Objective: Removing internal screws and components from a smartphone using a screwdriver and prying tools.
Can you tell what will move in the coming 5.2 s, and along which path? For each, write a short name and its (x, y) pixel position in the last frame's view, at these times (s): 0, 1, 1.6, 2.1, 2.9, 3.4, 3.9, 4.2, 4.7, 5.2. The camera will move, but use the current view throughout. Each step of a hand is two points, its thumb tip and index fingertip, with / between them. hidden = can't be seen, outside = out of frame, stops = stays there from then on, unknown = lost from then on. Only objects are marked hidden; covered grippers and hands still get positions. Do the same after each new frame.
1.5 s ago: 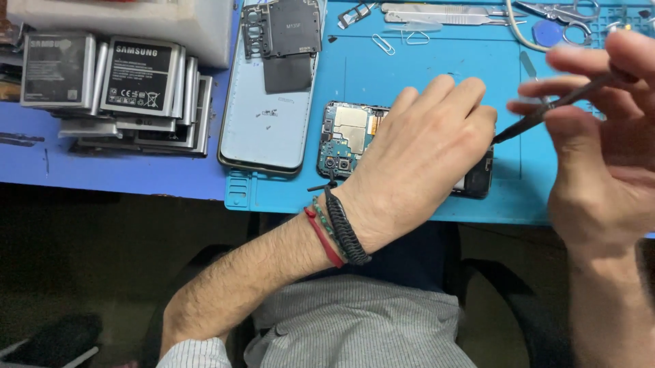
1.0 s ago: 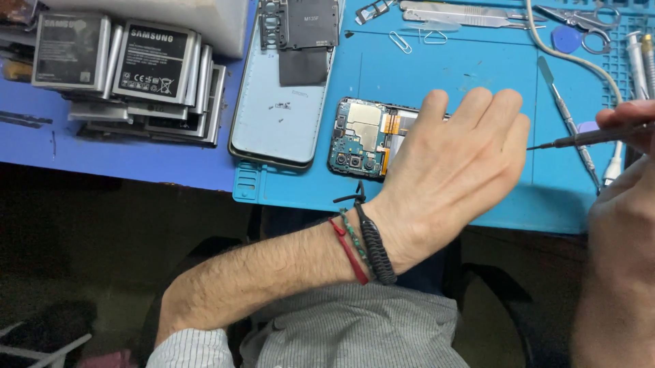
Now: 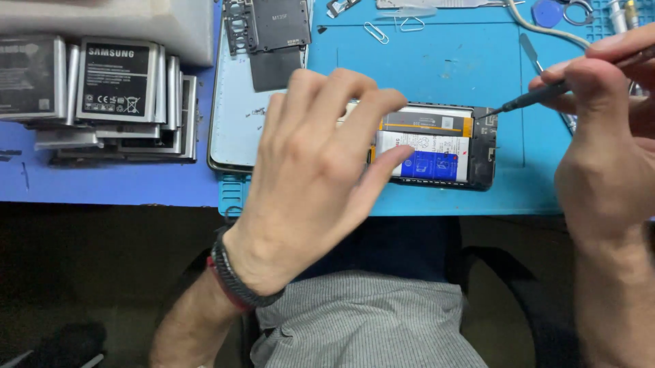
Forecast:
dark precision screwdriver: (555, 90) (551, 92) (541, 91) (552, 86) (556, 80) (566, 70) (578, 84) (562, 84) (571, 72) (582, 71)
opened smartphone with exposed battery: (414, 143) (414, 143) (414, 143) (414, 143) (370, 137) (369, 138) (416, 148) stops
left hand: (405, 147)/(391, 105) (547, 100)/(565, 75) (554, 111)/(507, 97) (557, 137)/(530, 73) (456, 102)/(466, 122) (445, 109)/(471, 119) (321, 93)/(324, 92) (242, 98)/(237, 96) (348, 92)/(352, 99) (446, 124)/(461, 101)
right hand: (586, 64)/(587, 51) (573, 68)/(629, 31) (572, 60)/(618, 36) (604, 63)/(614, 33) (615, 59)/(626, 14) (602, 46)/outside (653, 63)/(605, 47) (616, 73)/(580, 48) (610, 54)/(612, 31) (609, 51)/(638, 28)

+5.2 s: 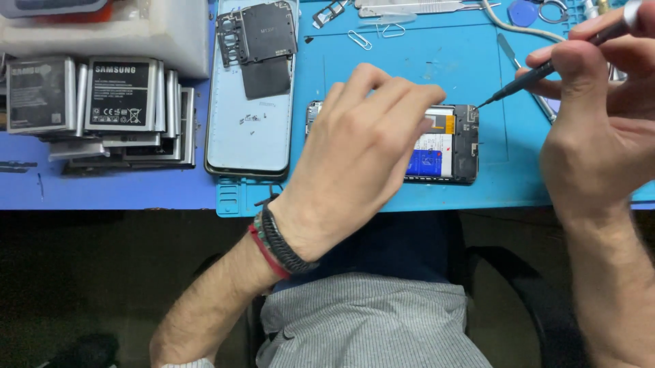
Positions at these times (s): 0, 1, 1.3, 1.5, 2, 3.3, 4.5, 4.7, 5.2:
dark precision screwdriver: (548, 68) (555, 73) (537, 84) (537, 79) (543, 69) (538, 58) (538, 84) (524, 115) (531, 119)
opened smartphone with exposed battery: (414, 146) (414, 146) (414, 146) (414, 146) (414, 146) (353, 136) (391, 144) stops
flat metal pry spatula: (533, 93) (533, 93) (533, 93) (533, 93) (533, 93) (533, 93) (533, 93) (544, 102) (553, 98)
left hand: (423, 123)/(435, 101) (562, 90)/(520, 75) (521, 99)/(534, 82) (553, 107)/(530, 46) (514, 114)/(493, 74) (459, 91)/(463, 111) (246, 96)/(244, 90) (400, 167)/(380, 130) (436, 184)/(436, 151)
right hand: (570, 49)/(593, 26) (583, 44)/(610, 20) (548, 46)/(601, 23) (584, 48)/(590, 30) (600, 43)/(606, 1) (589, 39)/outside (520, 101)/(551, 48) (513, 125)/(532, 84) (558, 102)/(573, 97)

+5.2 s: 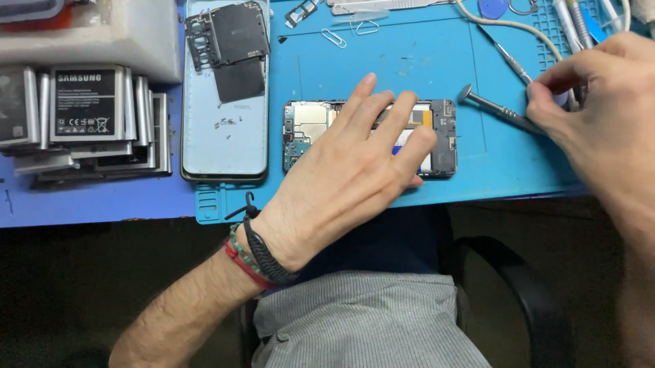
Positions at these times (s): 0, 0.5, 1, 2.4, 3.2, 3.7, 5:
opened smartphone with exposed battery: (370, 139) (454, 108) (458, 105) (460, 107) (424, 102) (377, 133) (368, 136)
flat metal pry spatula: (529, 84) (635, 89) (611, 127) (564, 122) (510, 193) hidden (516, 76)
small black plastic speaker cover: (444, 138) (478, 107) (480, 101) (473, 100) (474, 96) (449, 121) (474, 115)
left hand: (419, 175)/(416, 141) (450, 117)/(414, 114) (452, 121)/(418, 104) (454, 119)/(425, 97) (457, 119)/(434, 100) (410, 122)/(427, 115) (416, 155)/(418, 122)
right hand: (535, 87)/(549, 82) outside/(629, 57) (556, 121)/(573, 128) (565, 122)/(550, 116) (509, 171)/(507, 125) (652, 167)/(572, 140) (475, 159)/(509, 58)

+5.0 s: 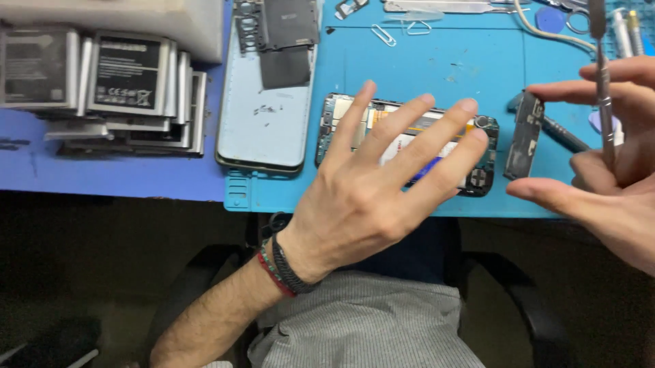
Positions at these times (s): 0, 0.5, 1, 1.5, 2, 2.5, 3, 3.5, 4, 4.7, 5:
opened smartphone with exposed battery: (407, 144) (416, 143) (416, 143) (416, 143) (413, 142) (412, 148) (407, 159) stops
flat metal pry spatula: (605, 107) (537, 95) (570, 120) (594, 137) (611, 150) (515, 262) (508, 249) (504, 248) (497, 246) (599, 225) (567, 250)
small black plastic speaker cover: (524, 136) (331, 83) (260, 27) (254, 59) stops
left hand: (465, 172)/(476, 139) (324, 109)/(315, 130) (243, 21)/(254, 52) (410, 168)/(388, 108) (452, 200)/(484, 109) (467, 205)/(466, 146) (472, 200)/(464, 142) (474, 204)/(465, 141) (473, 206)/(466, 142) (469, 209)/(463, 146) (467, 221)/(459, 164)
right hand: (517, 181)/(574, 82) (462, 181)/(511, 75) (600, 130)/(625, 90) (617, 198)/(593, 194) (620, 191)/(618, 154) (514, 280)/(516, 251) (503, 269)/(512, 251) (502, 255)/(506, 227) (494, 250)/(504, 229) (598, 247)/(590, 215) (568, 235)/(545, 239)

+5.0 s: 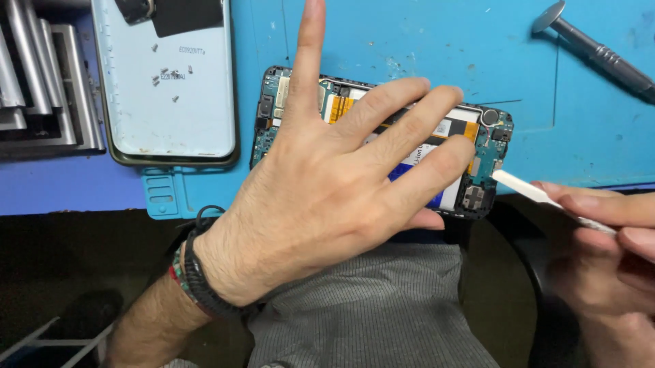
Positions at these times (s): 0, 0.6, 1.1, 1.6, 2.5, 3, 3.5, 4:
opened smartphone with exposed battery: (382, 141) (383, 144) (378, 150) (370, 146) (368, 146) (379, 144) (379, 137) (372, 113)
flat metal pry spatula: (594, 224) (550, 255) (576, 266) (515, 246) (597, 257) (637, 195) (603, 4) (621, 8)
left hand: (465, 211)/(452, 142) (497, 253)/(459, 124) (451, 162)/(456, 119) (426, 138)/(448, 118) (479, 172)/(480, 156) (464, 161)/(451, 170) (480, 176)/(456, 153) (493, 155)/(463, 115)
right hand: (596, 204)/(564, 207) (534, 275)/(543, 220) (533, 209)/(492, 148) (488, 169)/(483, 145) (556, 195)/(518, 153) (606, 155)/(616, 84) (636, 38)/(613, 15) (654, 36)/(617, 41)

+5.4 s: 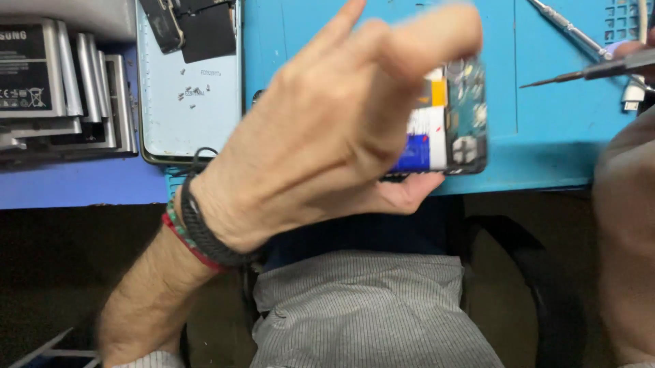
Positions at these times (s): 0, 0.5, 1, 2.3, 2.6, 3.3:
dark precision screwdriver: hidden (639, 77) (621, 91) (554, 104) (576, 82) (549, 66)
opened smartphone with exposed battery: (404, 128) (423, 88) (384, 123) (376, 117) (383, 121) (376, 122)
left hand: (435, 154)/(439, 32) (469, 169)/outside (439, 181)/(458, 65) (446, 162)/(431, 103) (449, 180)/(441, 105) (439, 178)/(436, 107)

